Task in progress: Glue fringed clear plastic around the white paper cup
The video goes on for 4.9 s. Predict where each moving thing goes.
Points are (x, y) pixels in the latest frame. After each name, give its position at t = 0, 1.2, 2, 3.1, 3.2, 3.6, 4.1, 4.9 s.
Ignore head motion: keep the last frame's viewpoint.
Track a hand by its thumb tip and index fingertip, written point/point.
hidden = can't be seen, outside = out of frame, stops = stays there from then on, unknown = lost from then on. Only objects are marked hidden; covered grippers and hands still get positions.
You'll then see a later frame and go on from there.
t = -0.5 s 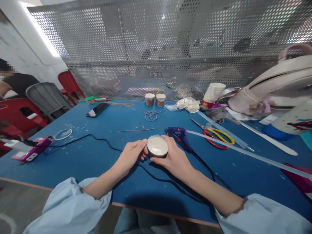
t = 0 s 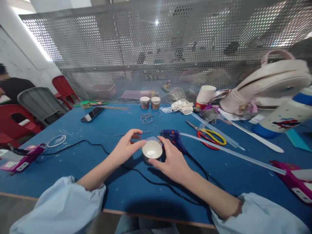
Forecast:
fringed clear plastic strip: (152, 139) (146, 143) (157, 138) (151, 140) stops
blue hot glue gun: (172, 136) (172, 136) (174, 134) (171, 168) (173, 160) (165, 164) (161, 164) (161, 164)
left hand: (146, 141)/(144, 134) (147, 144)/(148, 145) (158, 139)/(157, 142) (151, 143)/(148, 142) (151, 143)/(148, 142) (153, 141)/(148, 141) stops
right hand: (149, 159)/(156, 138) (160, 148)/(158, 140) (172, 139)/(172, 140) (177, 173)/(170, 172) (177, 167)/(171, 166) (172, 173)/(166, 173) (172, 171)/(164, 170) (174, 169)/(166, 170)

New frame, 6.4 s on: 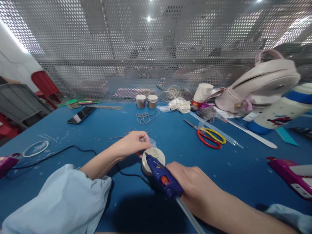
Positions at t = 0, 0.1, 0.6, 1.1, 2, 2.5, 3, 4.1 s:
fringed clear plastic strip: (151, 142) (151, 142) (152, 143) (148, 144) (143, 147) (144, 148) (141, 148) (142, 153)
blue hot glue gun: (164, 177) (163, 174) (189, 173) (176, 135) (164, 142) (170, 126) stops
left hand: (154, 146)/(149, 146) (153, 146)/(149, 146) (154, 147)/(149, 147) (149, 146)/(145, 149) (146, 150)/(143, 152) (147, 151)/(143, 154) (146, 151)/(143, 153) (146, 153)/(144, 157)
right hand: (176, 180)/(168, 181) (175, 178)/(168, 177) (186, 178)/(183, 176) (174, 138)/(173, 137) (172, 151)/(167, 141) (174, 129)/(171, 130) (178, 133)/(180, 135) (156, 149)/(151, 154)

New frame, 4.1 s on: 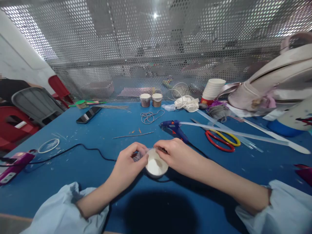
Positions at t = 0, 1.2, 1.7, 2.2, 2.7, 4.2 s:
left hand: (147, 154)/(145, 158) (148, 155)/(146, 158) (149, 155)/(147, 158) (148, 154)/(147, 157) (147, 156)/(148, 152) (151, 158)/(149, 150)
right hand: (158, 150)/(153, 155) (156, 151)/(157, 153) (153, 153)/(156, 155) (156, 156)/(157, 156) (160, 152)/(160, 158) (150, 145)/(151, 147)

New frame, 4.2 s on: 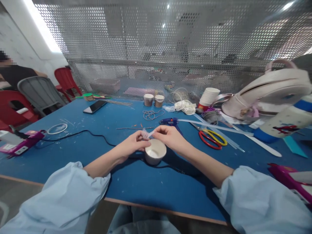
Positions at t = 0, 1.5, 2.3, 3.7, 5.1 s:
white paper cup: (156, 152) (157, 152) (160, 153) (162, 157) (159, 157)
fringed clear plastic strip: (146, 135) (158, 131) (162, 139) (167, 134) (163, 136)
blue hot glue gun: (171, 122) (172, 123) (186, 122) (186, 154) (174, 168)
left hand: (152, 143)/(150, 138) (163, 138)/(166, 137) (156, 143)/(162, 144) (167, 138)/(162, 142) (163, 141)/(159, 142)
right hand: (152, 134)/(152, 136) (171, 130)/(175, 126) (178, 127)/(176, 129) (180, 160)/(184, 162) (181, 167)/(178, 172)

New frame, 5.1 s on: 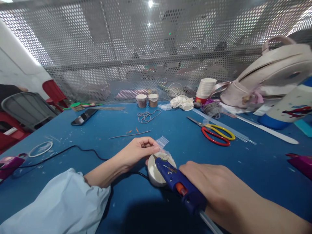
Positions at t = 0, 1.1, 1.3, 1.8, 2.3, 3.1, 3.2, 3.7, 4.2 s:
fringed clear plastic strip: (161, 142) (161, 143) (161, 144) (161, 144) (160, 143) (157, 145) (156, 149) (151, 152) (143, 158)
blue hot glue gun: (179, 185) (177, 192) (177, 191) (176, 190) (183, 165) (190, 136) stops
left hand: (162, 148)/(158, 150) (163, 148)/(158, 150) (163, 149)/(158, 150) (163, 149)/(157, 150) (161, 147)/(157, 149) (155, 152)/(154, 151) (156, 152)/(155, 151) (153, 151)/(153, 151) (142, 151)/(145, 157)

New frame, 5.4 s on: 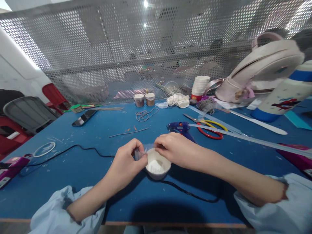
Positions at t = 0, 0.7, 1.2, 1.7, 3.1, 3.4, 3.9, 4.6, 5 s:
white paper cup: (158, 165) (159, 165) (159, 166) (156, 166) (152, 150) stops
fringed clear plastic strip: (143, 150) (143, 150) (144, 150) (144, 147) (149, 134) (152, 133) (155, 133) stops
blue hot glue gun: (180, 129) (180, 129) (180, 129) (180, 129) (180, 129) (180, 129) (180, 129) (188, 125) (174, 156)
left hand: (144, 156)/(142, 155) (145, 155)/(143, 155) (145, 154)/(144, 154) (144, 150)/(144, 148) (147, 136)/(148, 140) (156, 135)/(155, 140) stops
right hand: (157, 148)/(158, 154) (157, 155)/(158, 155) (154, 152)/(157, 153) (159, 151)/(159, 155) (155, 162)/(155, 134) (157, 160)/(151, 136) (174, 147)/(172, 144) (183, 131)/(185, 136) (178, 157)/(175, 158)

